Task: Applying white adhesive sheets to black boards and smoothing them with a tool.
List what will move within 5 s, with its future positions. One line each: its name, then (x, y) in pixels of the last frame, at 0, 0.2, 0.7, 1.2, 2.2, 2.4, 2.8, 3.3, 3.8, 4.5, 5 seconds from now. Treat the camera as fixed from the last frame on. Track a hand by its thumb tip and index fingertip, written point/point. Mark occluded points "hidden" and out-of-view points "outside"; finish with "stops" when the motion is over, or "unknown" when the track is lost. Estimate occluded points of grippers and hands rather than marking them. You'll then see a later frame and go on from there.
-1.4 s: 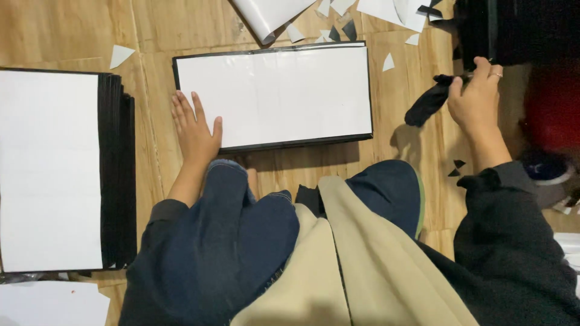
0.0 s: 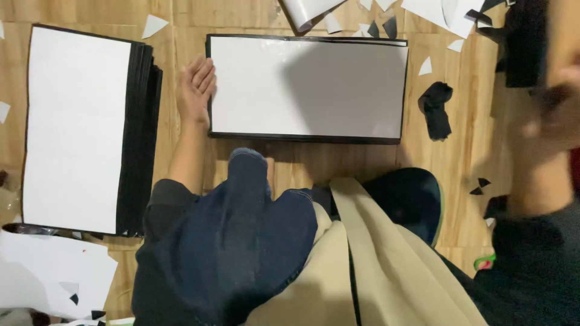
black-edged brown board with white stripes: (548, 45) (295, 81) (311, 85) (306, 83) stops
white adhesive sheet: (310, 11) (310, 11) (310, 11) outside outside outside (242, 111) (355, 53) (302, 88) (308, 71) (308, 69)
left hand: (182, 68)/(200, 59) (139, 68)/(205, 63) (226, 107)/(187, 93) (312, 21)/(311, 15) outside outside (191, 32)/(186, 29) (232, 47)/(233, 49) (199, 83)/(214, 65) (207, 75)/(213, 41) (206, 74)/(212, 40)
right hand: (528, 87)/(557, 76) (397, 124)/(389, 126) (379, 62)/(407, 44) (383, 54)/(405, 33) outside (423, 0)/outside (288, 157)/(271, 127) (314, 169)/(316, 161) (421, 86)/(430, 75) (411, 73)/(400, 58) (407, 80)/(398, 63)

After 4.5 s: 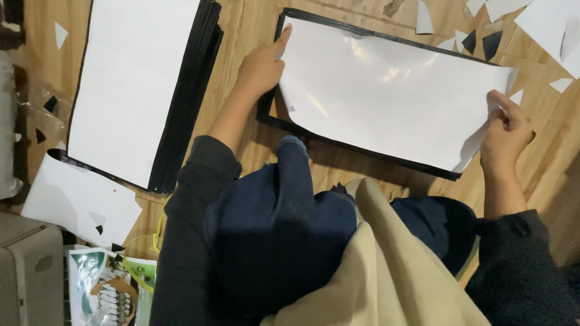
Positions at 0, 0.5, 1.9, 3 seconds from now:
white adhesive sheet: (390, 92) (387, 93) (381, 96) (372, 102)
left hand: (274, 61)/(289, 23) (273, 60)/(289, 23) (277, 69)/(291, 24) (314, 78)/(308, 37)
right hand: (500, 115)/(494, 95) (492, 120)/(488, 98) (495, 118)/(493, 92) (482, 147)/(509, 136)

